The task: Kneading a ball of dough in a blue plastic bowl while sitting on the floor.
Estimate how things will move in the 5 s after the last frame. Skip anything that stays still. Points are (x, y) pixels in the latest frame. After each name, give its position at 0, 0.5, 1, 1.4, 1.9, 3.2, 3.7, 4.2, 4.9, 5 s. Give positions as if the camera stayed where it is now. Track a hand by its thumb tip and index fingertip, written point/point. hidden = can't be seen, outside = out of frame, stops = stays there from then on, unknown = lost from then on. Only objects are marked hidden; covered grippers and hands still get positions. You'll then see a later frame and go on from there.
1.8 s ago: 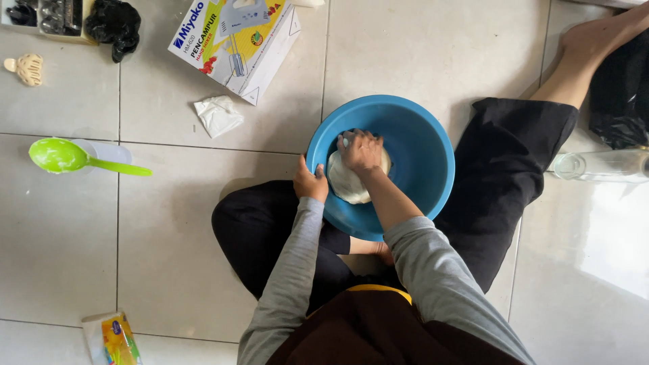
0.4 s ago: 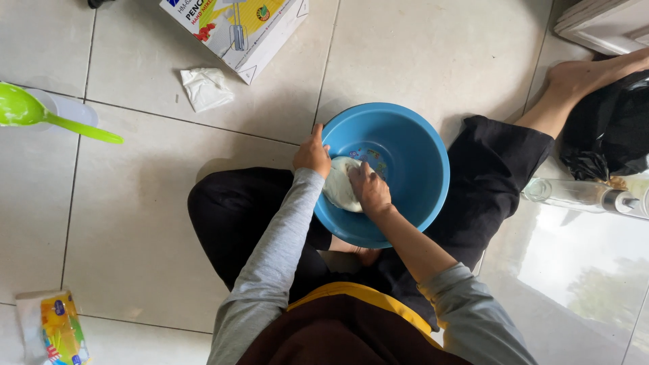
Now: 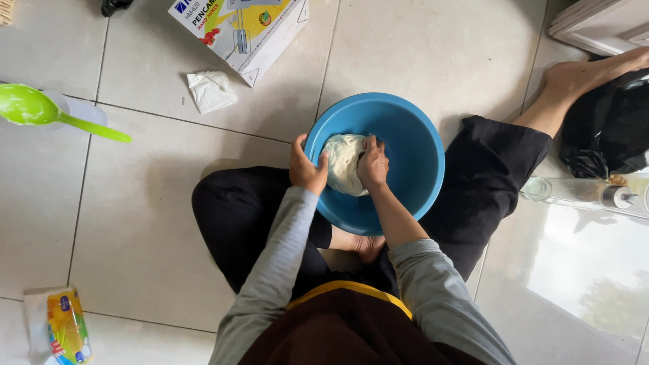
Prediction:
blue plastic bowl: (373, 164) (372, 177) (371, 174) (375, 175) (372, 180) (377, 180) stops
ball of white dough: (348, 164) (351, 167) (353, 161) (354, 162) (344, 178) (365, 209) (385, 178) (374, 166) (370, 171) (368, 181)
left hand: (328, 151)/(304, 133) (317, 154)/(312, 128) (318, 149)/(312, 129) (323, 146)/(315, 133) (328, 138)/(313, 129) (333, 138)/(321, 127) (321, 147)/(321, 123) stops
right hand: (366, 149)/(366, 149) (357, 190)/(367, 166) (388, 133)/(383, 139) (360, 146)/(373, 143) (319, 158)/(324, 153) (350, 223)/(350, 196) (406, 175)/(415, 166) (372, 201)/(354, 181) (379, 128)/(376, 145) (367, 145)/(373, 159)

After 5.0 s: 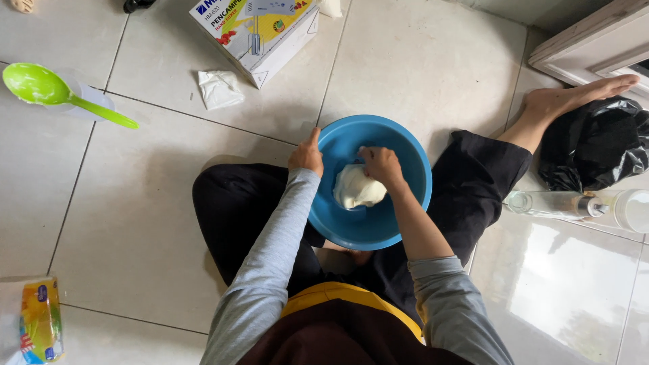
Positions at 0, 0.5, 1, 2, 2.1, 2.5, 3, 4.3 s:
ball of white dough: (360, 186) (352, 198) (351, 181) (348, 190) (344, 201) (345, 181) (346, 197) (353, 184)
left hand: (318, 153)/(317, 131) (317, 154)/(315, 132) (317, 153)/(315, 133) (317, 150)/(313, 132) (318, 152)/(313, 134) (317, 152)/(312, 133) (318, 150)/(310, 132) (316, 151)/(305, 139)
right hand: (361, 152)/(366, 166) (324, 216)/(331, 189) (330, 160)/(342, 161) (323, 196)/(325, 179) (325, 222)/(322, 201) (329, 165)/(338, 161) (331, 202)/(337, 183) (333, 175)/(339, 167)

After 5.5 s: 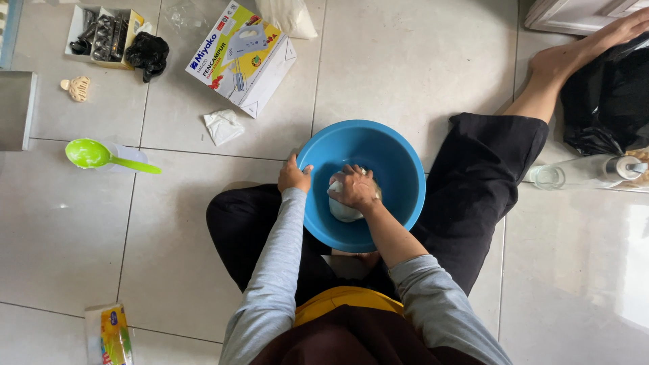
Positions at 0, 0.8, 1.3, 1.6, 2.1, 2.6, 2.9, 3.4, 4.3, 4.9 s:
blue plastic bowl: (360, 186) (362, 187) (357, 180) (360, 177) (362, 177) (362, 176) (362, 177) (362, 181) (364, 172) (366, 171)
ball of white dough: (352, 196) (353, 197) (336, 170) (343, 173) (338, 176) (340, 171) (339, 173) (342, 171) (341, 170) (357, 171)
right hand: (329, 192)/(335, 184) (325, 194)/(334, 198) (320, 186)/(325, 183) (332, 175)/(337, 172) (344, 173)/(339, 168) (328, 152)/(336, 153) (325, 158)/(331, 157) (326, 153)/(334, 153) (334, 134)/(336, 131) (386, 137)/(386, 150)

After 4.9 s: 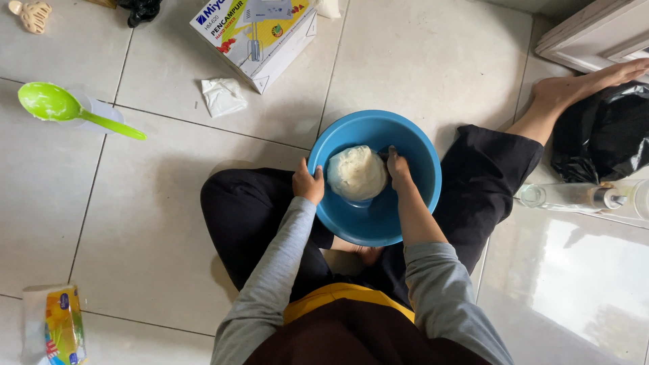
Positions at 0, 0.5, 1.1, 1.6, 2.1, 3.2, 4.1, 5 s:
ball of white dough: (357, 173) (350, 180) (348, 194) (360, 196) (384, 165) (375, 182) (362, 199) (369, 202)
left hand: (319, 167)/(305, 160) (318, 171)/(305, 163) (317, 171)/(302, 158) (318, 167)/(305, 153) (317, 166)/(309, 154) (321, 169)/(316, 158) (323, 176)/(317, 165) (324, 180)/(317, 163)
right hand: (393, 145)/(387, 157) (348, 165)/(356, 162) (349, 201)/(355, 183) (370, 203)/(375, 187) (383, 186)/(394, 180) (383, 139)/(385, 148) (337, 201)/(340, 186) (367, 185)/(372, 184)

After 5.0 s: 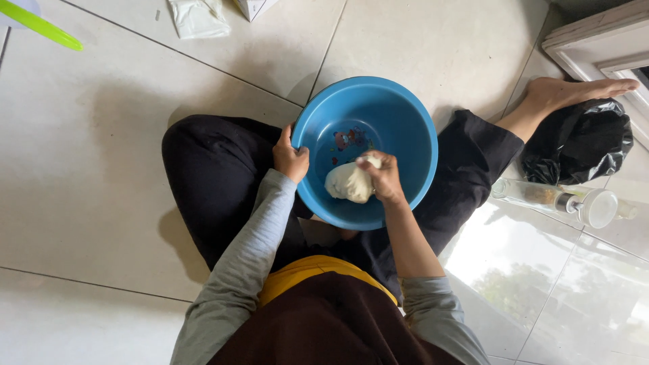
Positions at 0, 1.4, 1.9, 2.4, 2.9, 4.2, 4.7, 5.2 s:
ball of white dough: (352, 179) (358, 151) (345, 174) (339, 180) (343, 172) (347, 153) (339, 164) (340, 155)
right hand: (354, 161)/(358, 160) (363, 113)/(361, 113) (353, 142)/(348, 154) (326, 178)/(324, 152) (317, 167)/(324, 156) (352, 167)/(358, 161) (340, 180)/(349, 178) (338, 167)/(341, 166)

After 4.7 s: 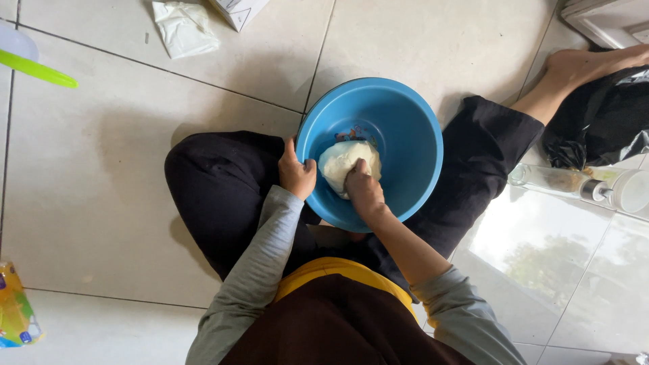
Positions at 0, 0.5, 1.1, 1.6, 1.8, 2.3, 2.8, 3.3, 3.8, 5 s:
ball of white dough: (349, 168) (347, 161) (346, 168) (358, 179) (363, 177) (349, 167) (347, 155) (358, 176) (349, 168) (353, 179)
right hand: (352, 184)/(360, 181) (346, 174)/(350, 173) (313, 144)/(322, 142) (356, 194)/(368, 190) (373, 195)/(379, 183) (354, 159)/(355, 159) (336, 133)/(339, 135) (365, 186)/(352, 176) (353, 123)/(364, 133) (343, 200)/(340, 201)

